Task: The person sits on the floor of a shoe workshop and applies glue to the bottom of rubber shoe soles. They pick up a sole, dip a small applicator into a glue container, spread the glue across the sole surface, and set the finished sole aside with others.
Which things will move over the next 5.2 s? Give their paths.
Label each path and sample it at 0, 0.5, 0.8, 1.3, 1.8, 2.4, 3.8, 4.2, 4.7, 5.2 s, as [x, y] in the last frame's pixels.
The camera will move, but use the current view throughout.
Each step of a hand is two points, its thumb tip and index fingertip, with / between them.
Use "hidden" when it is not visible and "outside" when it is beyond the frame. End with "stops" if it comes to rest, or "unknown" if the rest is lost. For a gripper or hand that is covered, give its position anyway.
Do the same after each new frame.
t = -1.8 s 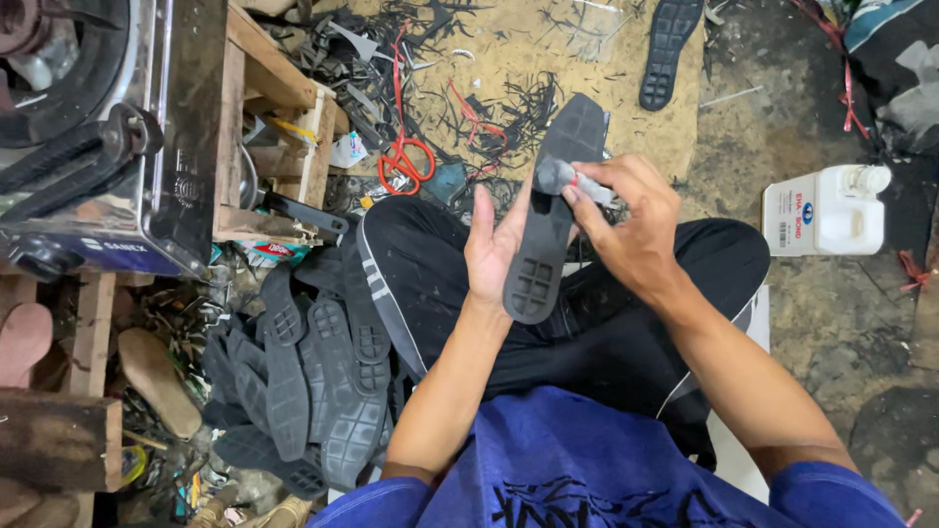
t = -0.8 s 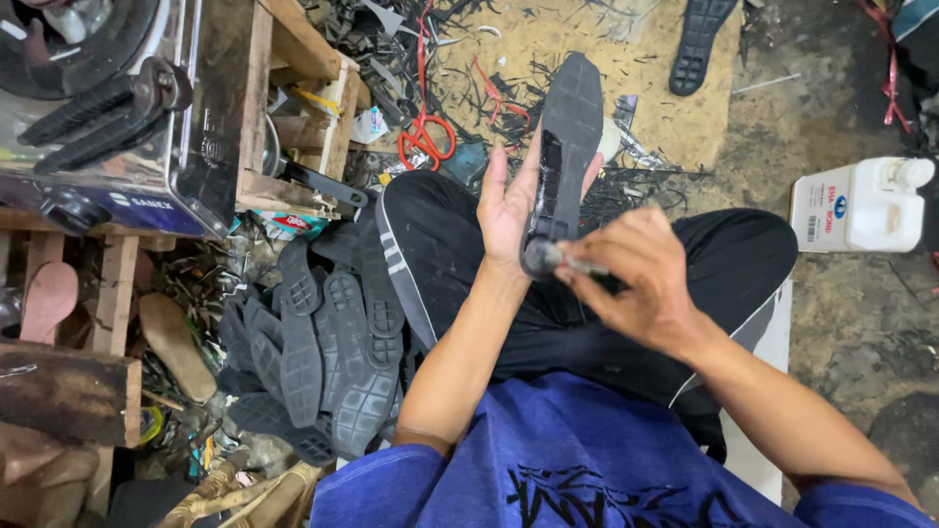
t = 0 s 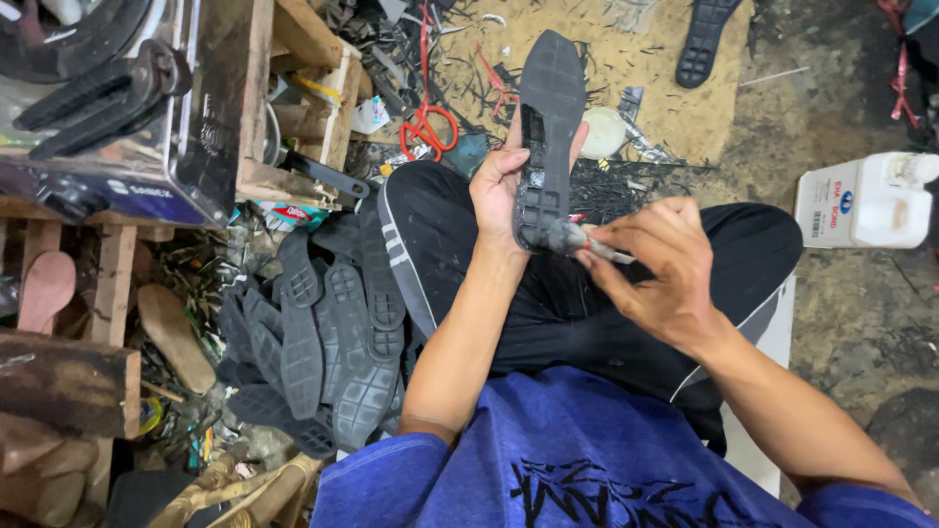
black rubber shoe sole: [547, 144] [567, 151] [573, 154] [563, 148] [523, 194] [529, 182] [547, 218] [543, 229] [544, 242] [546, 249]
small glue applicator: [590, 242] [594, 220] [618, 183] [686, 102] [614, 138] [640, 146] [597, 225] [621, 200] [671, 123] [662, 127]
left hand: [518, 158]/[536, 85] [526, 165]/[560, 105] [529, 168]/[566, 114] [523, 166]/[565, 110] [488, 165]/[526, 126] [499, 160]/[524, 149] [512, 190]/[542, 179] [509, 198]/[547, 176] [506, 219]/[561, 157] [505, 231]/[564, 164]
right hand: [581, 259]/[590, 242] [593, 236]/[599, 220] [614, 199]/[625, 180] [688, 117]/[699, 104] [611, 143]/[620, 135] [635, 156]/[644, 145] [619, 221]/[630, 207] [642, 196]/[653, 176] [665, 159]/[680, 136] [659, 154]/[679, 133]

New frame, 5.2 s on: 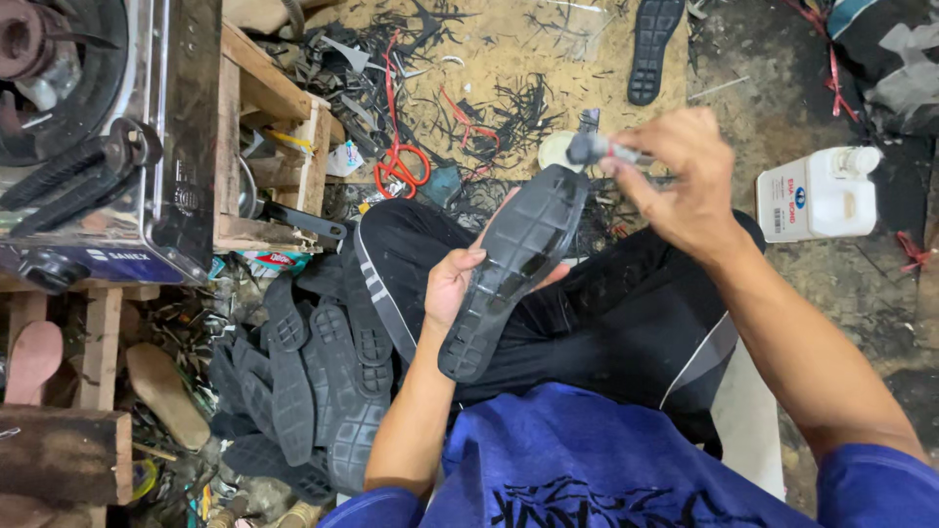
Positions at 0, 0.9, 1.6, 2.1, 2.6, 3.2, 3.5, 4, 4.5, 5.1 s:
black rubber shoe sole: [512, 271] [515, 271] [532, 263] [530, 259] [526, 252] [518, 236] [506, 222] [531, 247] [524, 195] [614, 45]
small glue applicator: [603, 150] [591, 168] [564, 188] [534, 238] [551, 219] [542, 245] [523, 299] [572, 189] [660, 193] [656, 191]
left hand: [471, 259]/[521, 190] [472, 258]/[521, 191] [468, 219]/[536, 199] [449, 213]/[534, 190] [472, 212]/[529, 184] [484, 210]/[524, 184] [472, 199]/[503, 175] [506, 222]/[533, 188] [528, 175]/[539, 177] [610, 39]/[594, 19]
right hand: [604, 173]/[618, 153] [601, 184]/[608, 163] [558, 211]/[565, 195] [540, 246]/[542, 233] [551, 246]/[552, 230] [544, 260]/[544, 247] [533, 318]/[535, 311] [566, 213]/[570, 199] [654, 193]/[661, 185] [651, 195]/[653, 186]

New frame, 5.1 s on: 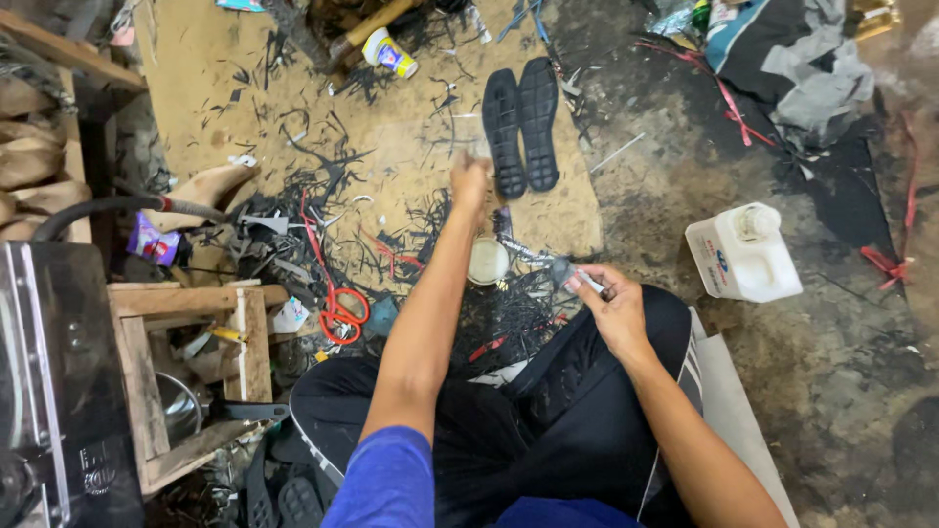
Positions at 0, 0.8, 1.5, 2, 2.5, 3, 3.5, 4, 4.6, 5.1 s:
small glue applicator: [578, 276] [579, 258] [520, 255] [494, 260] [496, 242] [435, 351] [450, 335] [426, 393] [414, 415] [408, 479]
black rubber shoe sole: outside outside outside outside [399, 404] [419, 361] [422, 366] [424, 369] [429, 359] [404, 349]
left hand: [486, 148]/[470, 129] outside outside [268, 497]/[296, 455] [367, 372]/[383, 339] [389, 356]/[401, 311] [393, 363]/[404, 313] [398, 370]/[409, 319] [399, 366]/[438, 332] [376, 353]/[399, 318]
right hand: [574, 283]/[575, 270] [582, 263]/[587, 254] [516, 259]/[524, 252] [492, 263]/[496, 251] [503, 251]/[504, 243] [448, 357]/[446, 342] [473, 335]/[465, 347] [438, 396]/[437, 381] [433, 428]/[419, 416] [427, 487]/[410, 474]

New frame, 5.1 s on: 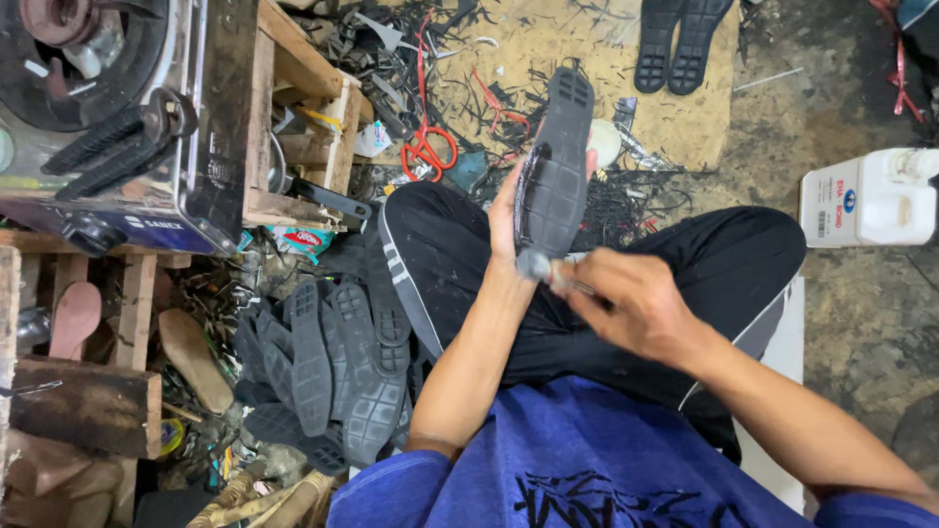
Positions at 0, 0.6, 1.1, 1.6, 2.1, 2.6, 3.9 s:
small glue applicator: [549, 270] [562, 258] [566, 258] [627, 204] [584, 253] [614, 196] [632, 142]
black rubber shoe sole: [556, 164] [533, 162] [539, 171] [535, 211] [544, 214] [550, 229] [559, 243]
left hand: [524, 160]/[563, 131] [490, 147]/[541, 116] [497, 151]/[552, 121] [504, 172]/[531, 119] [514, 191]/[550, 129] [513, 211]/[559, 145] [518, 237]/[574, 166]
right hand: [562, 285]/[558, 263] [574, 275]/[577, 257] [584, 268]/[586, 252] [641, 218]/[639, 200] [597, 261]/[603, 245] [614, 219]/[627, 206] [629, 160]/[650, 146]

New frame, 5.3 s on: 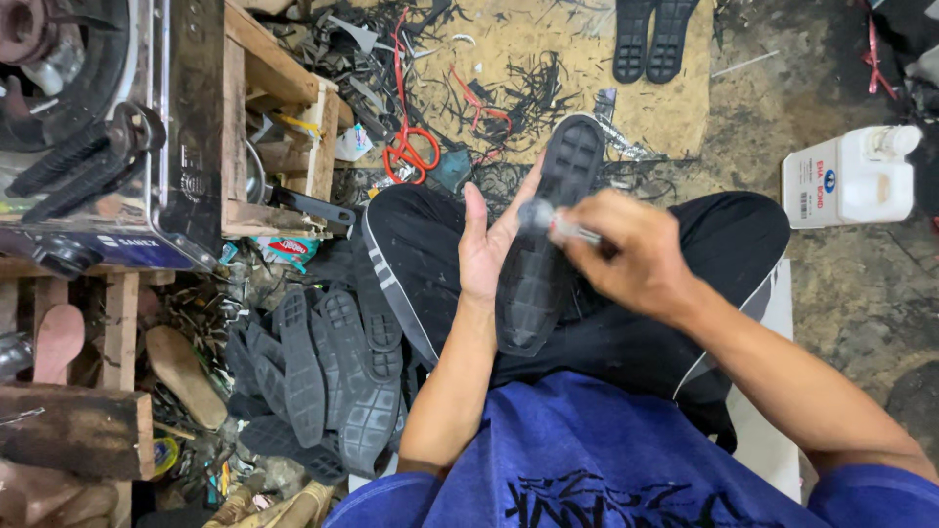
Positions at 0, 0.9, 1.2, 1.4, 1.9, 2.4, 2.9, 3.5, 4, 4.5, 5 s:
small glue applicator: [555, 223] [536, 281] [547, 239] [543, 267] [562, 213] [580, 185] [652, 177] [641, 180] [637, 185] [649, 190] [652, 163]
black rubber shoe sole: [549, 235] [529, 226] [529, 208] [519, 206] [540, 210] [536, 225] [484, 175] [537, 83] [602, 7] [590, 24] [590, 24]
left hand: [466, 184]/[557, 160] [471, 180]/[544, 164] [469, 184]/[526, 159] [462, 186]/[514, 153] [503, 209]/[528, 157] [503, 214]/[539, 177] [468, 205]/[491, 135] [518, 87]/[525, 43] outside [396, 158]/[392, 121] [323, 354]/[308, 340]
right hand: [565, 230]/[567, 215] [552, 280]/[553, 269] [554, 256]/[564, 251] [553, 274]/[553, 261] [568, 221]/[577, 211] [599, 183]/[606, 169] [652, 175]/[657, 171] [638, 185]/[643, 181] [635, 190]/[637, 187] [643, 187]/[649, 182] [658, 166]/[666, 161]

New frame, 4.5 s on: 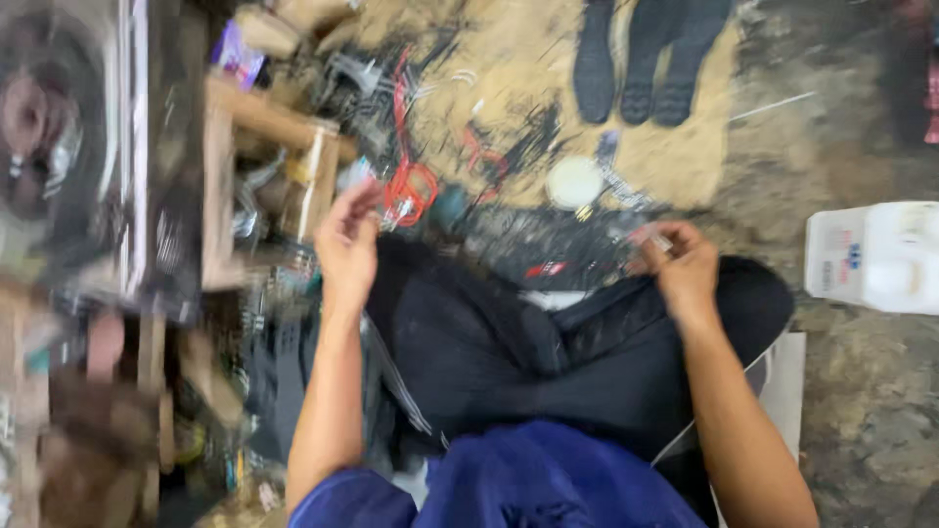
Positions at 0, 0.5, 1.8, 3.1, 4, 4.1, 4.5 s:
small glue applicator: [650, 241] [653, 213] [589, 178] [482, 320] [486, 339] [486, 334] [480, 347]
black rubber shoe sole: hidden hidden [244, 409] [508, 232] [481, 222] [482, 224] [473, 227]
left hand: [374, 214]/[371, 179] [311, 387]/[299, 373] [151, 417]/[182, 346] [474, 232]/[501, 181] [442, 213]/[462, 163] [440, 213]/[462, 164] [433, 215]/[460, 168]
right hand: [643, 238]/[651, 232] [659, 218]/[669, 212] [591, 186]/[598, 176] [497, 320]/[500, 304] [493, 354]/[495, 343] [495, 351]/[497, 340] [507, 350]/[507, 344]

